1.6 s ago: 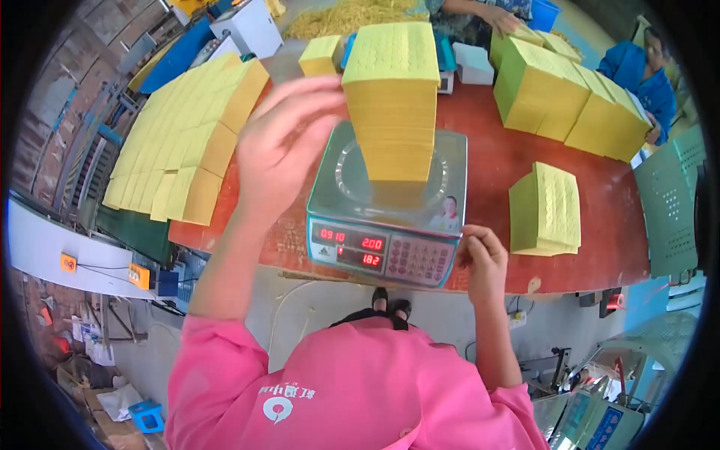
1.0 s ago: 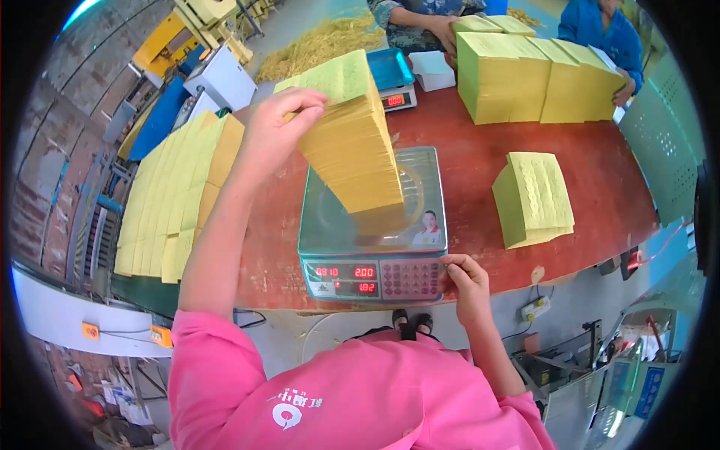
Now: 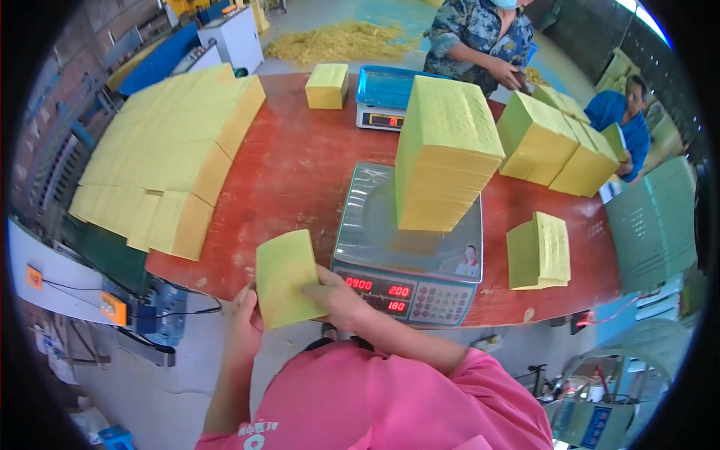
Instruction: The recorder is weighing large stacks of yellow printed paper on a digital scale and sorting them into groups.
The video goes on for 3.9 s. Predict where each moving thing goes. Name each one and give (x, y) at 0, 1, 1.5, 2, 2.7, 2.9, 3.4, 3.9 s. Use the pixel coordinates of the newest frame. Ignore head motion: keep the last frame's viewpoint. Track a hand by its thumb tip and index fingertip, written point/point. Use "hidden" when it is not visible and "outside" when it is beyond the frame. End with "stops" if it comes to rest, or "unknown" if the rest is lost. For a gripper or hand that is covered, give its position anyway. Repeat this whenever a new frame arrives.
tall stack of yellow paper: (446, 152) (446, 152) (446, 152) (446, 152) (446, 152) (446, 152) (436, 198) (410, 205)
thin sheaf of yellow paper: (288, 278) (264, 256) stops
left hand: (250, 294)/(253, 280) (415, 92)/(406, 76) (460, 109)/(415, 80) (435, 101)/(399, 89) (418, 45)/(377, 21) (302, 64)/(290, 58) (331, 57)/(334, 76) (433, 146)/(427, 150)
right hand: (301, 289)/(291, 271) (475, 295)/(471, 290) (480, 300)/(481, 292) (477, 304)/(477, 295) (485, 298)/(483, 292) (498, 288)/(493, 283) (498, 165)/(485, 159) (478, 183)/(463, 177)

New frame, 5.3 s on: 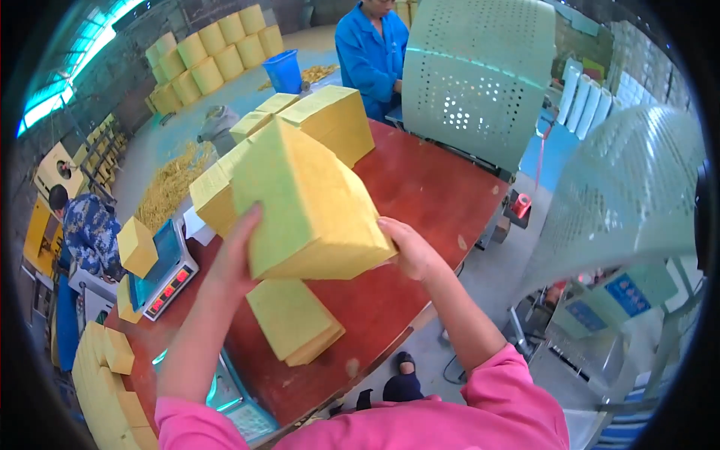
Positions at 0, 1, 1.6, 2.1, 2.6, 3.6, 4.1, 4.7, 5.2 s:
tall stack of yellow paper: (309, 205) (412, 120) (405, 130) stops
thin sheaf of yellow paper: (178, 439) (178, 439) (178, 439) (178, 439) (178, 439) outside outside (133, 447) (131, 449)
left hand: (253, 209)/(278, 204) (410, 102)/(383, 120) (312, 237)/(312, 222) outside outside outside outside outside (122, 438)/(117, 432)
right hand: (380, 221)/(362, 223) (428, 198)/(426, 191) (435, 189)/(432, 184) (264, 380)/(248, 377) outside outside outside (131, 448)/(135, 447) outside/(136, 447)

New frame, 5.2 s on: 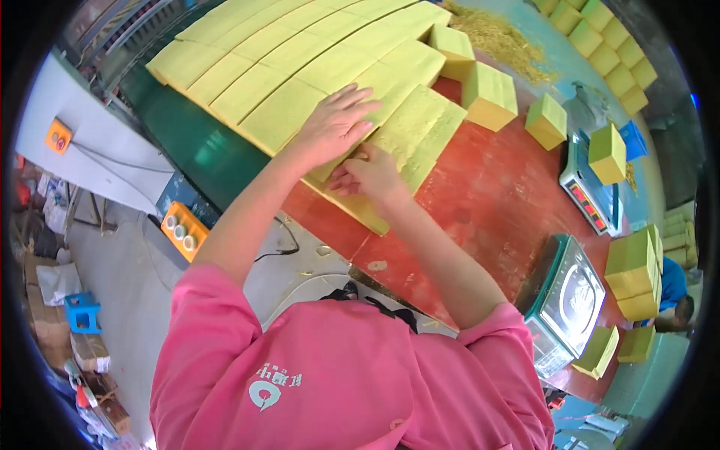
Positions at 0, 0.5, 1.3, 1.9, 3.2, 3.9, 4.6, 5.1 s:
block of yellow paper: (377, 191) (377, 191) (382, 183) (425, 278) (420, 311) (418, 315) (409, 301) (404, 292)
left hand: (362, 125)/(365, 110) (356, 145)/(371, 126) (374, 156)/(370, 127) (428, 280)/(437, 246) (420, 313)/(441, 284) (415, 318)/(443, 293) unknown
right hand: (347, 162)/(343, 152) (420, 193)/(417, 178) (459, 300)/(465, 288) (420, 338)/(408, 326) (438, 331)/(432, 329) (434, 328)/(425, 333) (392, 330)/(387, 331) (390, 317)/(390, 296)

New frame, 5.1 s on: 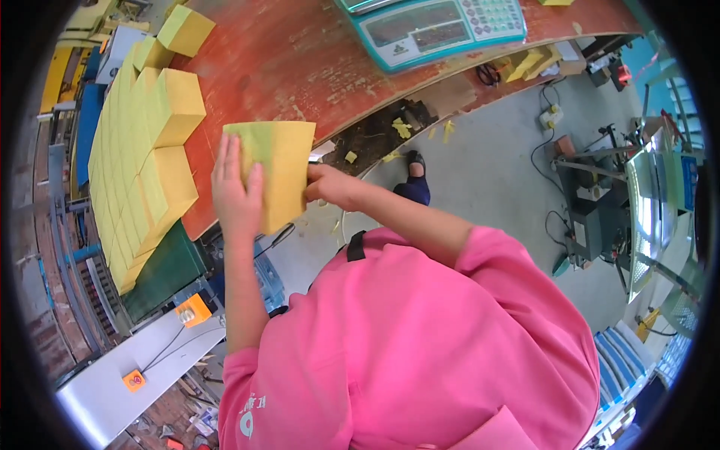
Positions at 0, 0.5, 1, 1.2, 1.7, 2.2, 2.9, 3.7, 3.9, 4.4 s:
block of yellow paper: (270, 174) (250, 105) outside outside outside stops
block of yellow paper: (175, 107) (175, 107) (175, 107) (175, 107) (179, 105) (247, 109) (275, 171) (300, 122) outside outside
left hand: (252, 167)/(233, 137) (212, 132)/(236, 107) outside outside (180, 91)/(152, 98) (255, 139)/(254, 92) (251, 212)/(262, 184) (263, 168)/(271, 137) outside unknown
right hand: (301, 196)/(285, 185) (299, 142)/(283, 97) outside outside outside (242, 61)/(227, 46) (288, 150)/(286, 123) (354, 78)/(346, 88) outside outside

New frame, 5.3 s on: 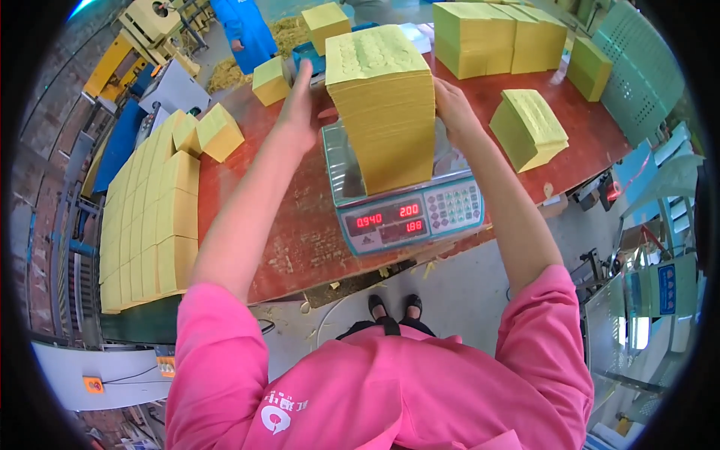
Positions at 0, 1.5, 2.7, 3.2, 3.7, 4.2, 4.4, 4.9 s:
block of yellow paper: (394, 161) (394, 161) (394, 161) (394, 161) (378, 163) (413, 180) (436, 179) (570, 84)
block of yellow paper: (380, 85) hidden (354, 77) (354, 77) (356, 95) (387, 116) (412, 113) (560, 34)
left hand: (318, 65)/(348, 84) (294, 320)/(284, 302) (405, 338)/(403, 318) (264, 89)/(293, 101) (330, 68)/(345, 81) (366, 88)/(381, 107) (380, 96)/(396, 111) (523, 16)/(521, 26)
right hand: (429, 78)/(417, 80) (392, 363)/(388, 360) (468, 351)/(463, 348) (484, 206)/(468, 200) (404, 92)/(391, 93) (460, 206)/(447, 208) (461, 200)/(440, 197) (595, 94)/(575, 88)

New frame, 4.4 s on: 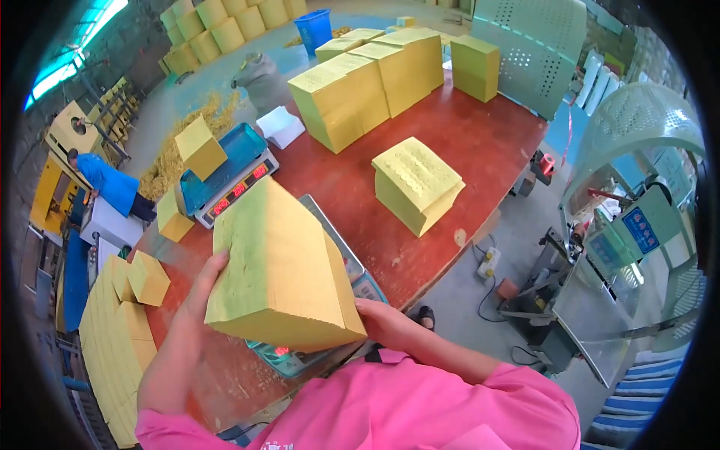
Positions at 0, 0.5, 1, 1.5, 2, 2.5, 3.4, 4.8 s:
block of yellow paper: (321, 295) (425, 123) (448, 112) (460, 102) (476, 91) (459, 85) stops
block of yellow paper: (261, 259) (375, 81) (430, 80) (450, 63) (472, 54) (462, 58) stops
block of yellow paper: (147, 278) (147, 278) (147, 278) (147, 278) (147, 278) (147, 278) (147, 278) (166, 279)
left hand: (226, 256)/(252, 254) (340, 78)/(350, 84) (429, 69)/(427, 82) (451, 57)/(444, 71) (468, 48)/(457, 56) (244, 214)/(250, 220) (180, 404)/(192, 401) (158, 280)/(166, 276)
right hand: (354, 304)/(334, 305) (471, 109)/(446, 113) (470, 102)/(458, 107) (483, 106)/(482, 105) (487, 107)/(491, 102) (468, 88)/(460, 82) (283, 413)/(275, 411) (259, 386)/(248, 379)

